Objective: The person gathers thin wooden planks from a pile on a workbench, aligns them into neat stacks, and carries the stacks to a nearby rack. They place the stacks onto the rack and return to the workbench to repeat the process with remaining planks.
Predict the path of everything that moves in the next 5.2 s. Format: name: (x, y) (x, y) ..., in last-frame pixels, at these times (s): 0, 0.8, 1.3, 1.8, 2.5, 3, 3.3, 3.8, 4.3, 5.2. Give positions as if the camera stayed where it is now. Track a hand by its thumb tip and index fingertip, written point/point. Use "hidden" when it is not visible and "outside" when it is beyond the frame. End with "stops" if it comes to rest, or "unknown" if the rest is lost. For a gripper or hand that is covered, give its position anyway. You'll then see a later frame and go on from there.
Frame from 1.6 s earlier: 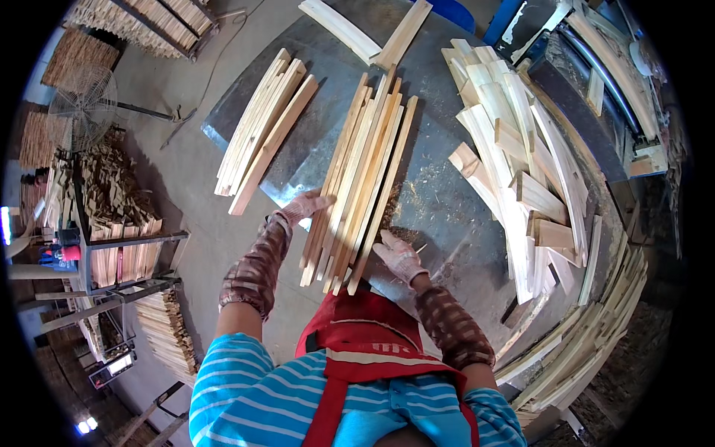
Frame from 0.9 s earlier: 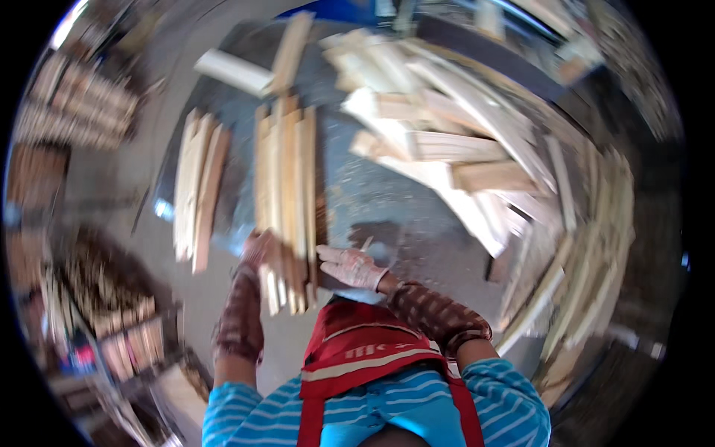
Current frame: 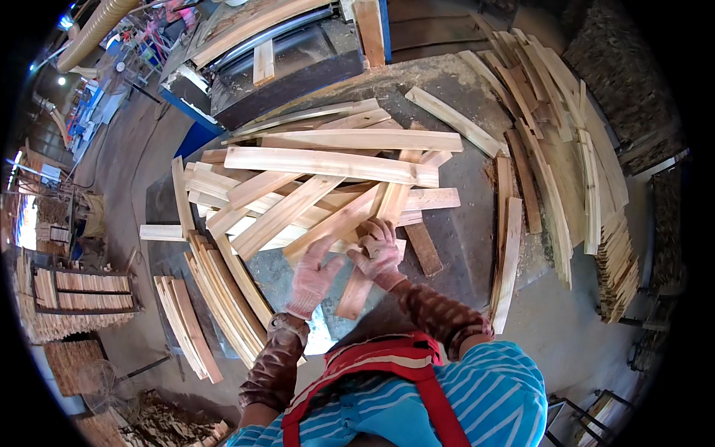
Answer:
large bundle of thin wooden planks: (229, 296) (229, 296) (229, 296) (229, 296) (229, 303) (225, 309) (230, 303) (208, 298) stops
wide tan wooden plank: (387, 212) (368, 249) (375, 258) (267, 277) (230, 304) hidden hidden hidden hidden hidden
long pale wooden plank: (332, 165) (360, 142) (370, 141) (309, 172) (250, 277) (247, 284) (245, 286) (227, 270) hidden hidden
knotty pale wooden plank: hidden hidden hidden hidden (293, 197) (293, 197) (293, 197) (293, 197) (305, 176) (299, 273)
reddish-brown wooden plank: (333, 225) (333, 225) (333, 225) (333, 225) (333, 225) (333, 225) (333, 225) (356, 202) (364, 199) (340, 282)
left hand: (337, 257)/(329, 237) (343, 293)/(342, 288) (350, 306)/(349, 302) (259, 367)/(260, 356) (248, 342)/(249, 335) (243, 341)/(246, 335) (245, 335)/(240, 336) (275, 236)/(255, 214) (295, 208)/(286, 175) (294, 324)/(285, 312)
right hand: (353, 251)/(361, 233) (426, 155)/(433, 133) (418, 203)/(429, 169) (389, 266)/(384, 228) (280, 314)/(287, 297) (271, 324)/(272, 319) (273, 343)/(283, 326) (330, 205)/(338, 186) (342, 204)/(353, 184) (323, 166)/(319, 154)

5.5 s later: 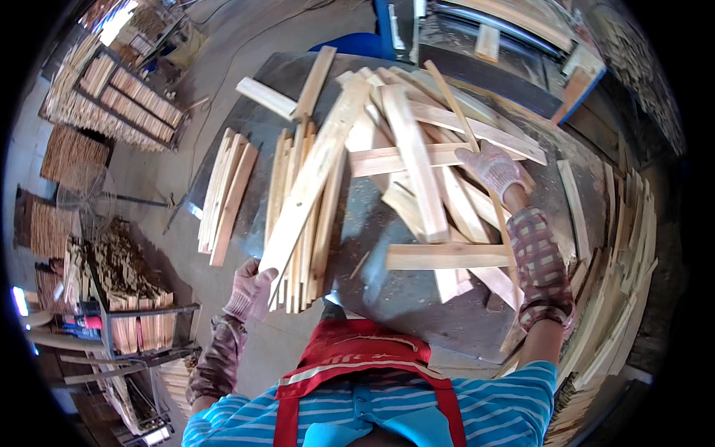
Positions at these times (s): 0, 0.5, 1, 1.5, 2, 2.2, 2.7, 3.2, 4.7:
large bundle of thin wooden planks: (307, 223) (307, 223) (297, 209) (303, 216) (308, 215) (307, 216) (302, 217) (311, 219) (299, 213)
knotty pale wooden plank: (313, 184) (270, 195) (261, 200) (253, 204) (282, 212) (278, 214) hidden hidden hidden
long pale wooden plank: (475, 151) (463, 164) (335, 183) (327, 212) (327, 212) (327, 212) hidden hidden hidden
whitish wooden plank: (417, 159) (417, 159) (417, 159) (436, 158) (341, 195) (369, 267) (335, 223) (339, 225) hidden
reddish-brown wooden plank: (449, 256) (449, 256) (449, 256) (449, 256) (449, 256) (449, 256) (449, 256) (477, 274) (244, 215)
pair of pale wooden planks: hidden hidden hidden hidden hidden hidden (446, 240) (446, 240) (399, 195)
left hand: (276, 270)/(274, 266) (262, 248)/(258, 251) (293, 247)/(289, 214) (262, 212)/(263, 214) (283, 219)/(280, 220) (282, 219)/(280, 217) (281, 219)/(284, 215) (280, 215)/(270, 202) (247, 249)/(249, 238)
right hand: (461, 156)/(482, 155) (433, 159)/(456, 136) (299, 185)/(329, 160) (432, 212)/(457, 195) (346, 247)/(356, 227) (354, 279)/(365, 267) (327, 221)/(345, 219) (439, 303)/(468, 306) (424, 264)/(448, 242)

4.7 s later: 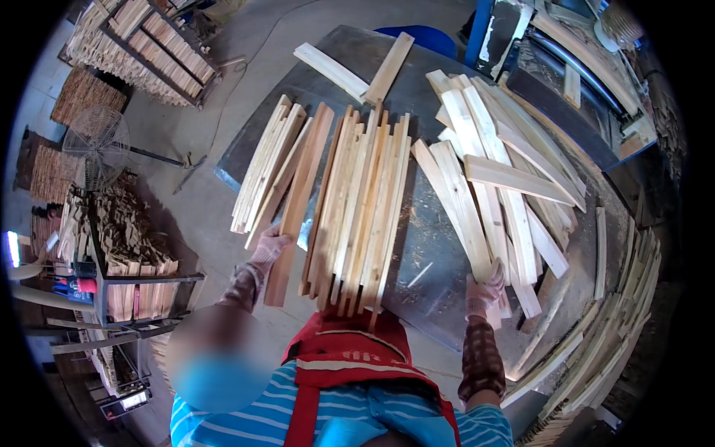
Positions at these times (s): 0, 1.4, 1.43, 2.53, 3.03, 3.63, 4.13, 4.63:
large bundle of thin wooden planks: (357, 207) (361, 211) (354, 209) (365, 211) (373, 205) stops
reddish-brown wooden plank: (299, 201) (322, 198) (322, 198) hidden hidden hidden hidden hidden
pair of pale wooden planks: (460, 207) (391, 236) (387, 231) hidden hidden hidden hidden hidden
pinkish wooden planks: hidden (463, 236) (463, 236) (479, 172) (478, 182) (435, 211) (437, 215) (297, 195)
whitish wooden plank: hidden (503, 191) (503, 191) (503, 191) (503, 191) (504, 178) (469, 165) (462, 207)
left hand: (292, 237)/(294, 225) (315, 218)/(315, 219) (314, 217)/(313, 219) (324, 216)/(319, 207) (432, 258)/(437, 239) (441, 240)/(440, 238) (441, 245)/(440, 235) (289, 238)/(292, 221)
right hand: (472, 278)/(500, 262) (401, 262)/(406, 260) (404, 260)/(409, 258) (483, 243)/(507, 229) (491, 242)/(502, 228) (507, 236)/(529, 220) (457, 245)/(470, 236) (449, 270)/(467, 247)

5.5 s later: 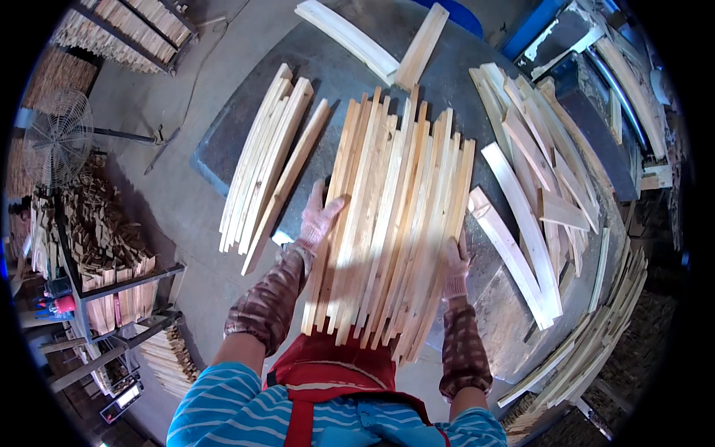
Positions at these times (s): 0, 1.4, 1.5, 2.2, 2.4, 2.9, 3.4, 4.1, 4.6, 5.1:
large bundle of thin wooden planks: (389, 221) (483, 293) (460, 312) (150, 353) (129, 367) (138, 410) (137, 405) (174, 413) (193, 402) (192, 401)
left hand: (346, 199)/(327, 180) (356, 363)/(337, 299) (345, 374)/(324, 313) (200, 395)/(185, 371) (188, 402)/(178, 390) (175, 432)/(176, 429) (156, 427)/(158, 425) (182, 423)/(187, 421) (202, 411)/(208, 410) (205, 410)/(212, 411)
right hand: (450, 241)/(458, 228) (492, 343)/(510, 305) (485, 353)/(503, 313) (197, 389)/(179, 348) (156, 382)/(140, 358) (136, 380)/(131, 375) (129, 382)/(131, 382) (162, 397)/(163, 395) (187, 393)/(186, 385) (184, 396)/(184, 389)

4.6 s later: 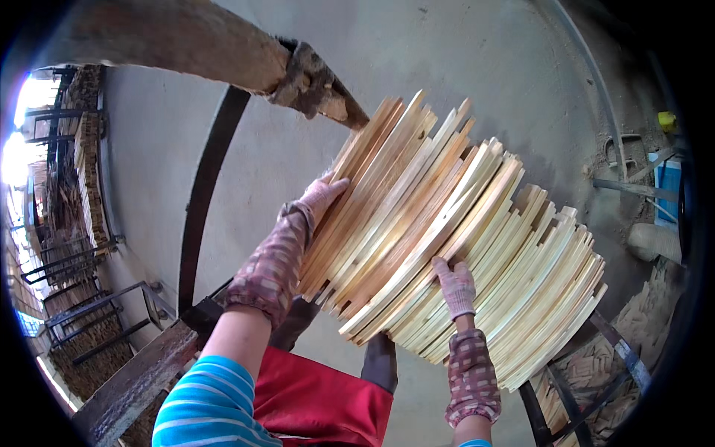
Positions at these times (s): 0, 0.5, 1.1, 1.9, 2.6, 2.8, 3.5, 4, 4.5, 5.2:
large bundle of thin wooden planks: (397, 218) (399, 208) (406, 212) (402, 215) (404, 202) (403, 205) (406, 206) (404, 206) (410, 208) (396, 203)
left hand: (349, 180)/(340, 172) (347, 187)/(333, 182) (344, 186)/(330, 171) (356, 205)/(350, 200) (342, 202)/(326, 185) (342, 203)/(334, 183) (332, 192)/(335, 180) (337, 193)/(330, 181) (349, 197)/(330, 194) (319, 223)/(314, 224)
right hand: (434, 262)/(449, 269) (436, 262)/(447, 259) (438, 262)/(449, 251) (428, 264)/(477, 254) stops

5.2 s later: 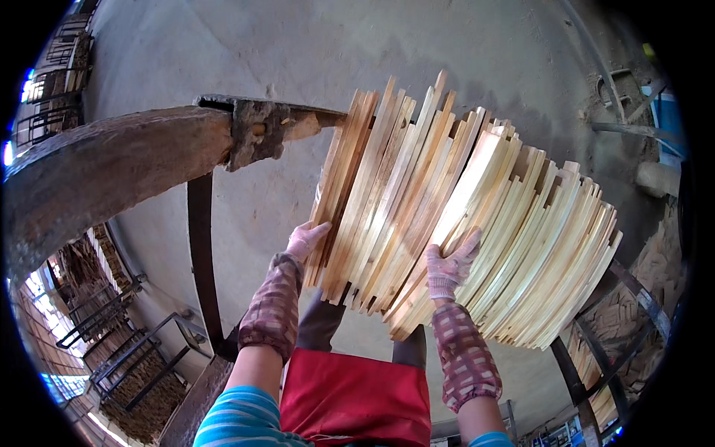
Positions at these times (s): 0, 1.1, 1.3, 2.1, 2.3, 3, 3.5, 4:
large bundle of thin wooden planks: (391, 201) (395, 184) (400, 189) (399, 212) (423, 219) (432, 215) (432, 215) (414, 213)
small bunch of pale planks: (458, 226) (461, 225) (465, 226) (465, 246) (486, 275) (354, 202) (346, 197) (348, 197)
left hand: (326, 224)/(322, 225) (314, 212)/(306, 209) (316, 207)/(317, 210) (357, 219)/(342, 205) (368, 230)/(354, 215) (318, 178)/(328, 178) (345, 178)/(348, 182) (346, 185)/(337, 181)
right hand: (438, 247)/(482, 230) (443, 252)/(485, 236) (443, 247)/(487, 229) (444, 261)/(500, 246) (459, 285)/(513, 273) (335, 212)/(381, 185) (338, 218)/(355, 211) (348, 215)/(355, 217)

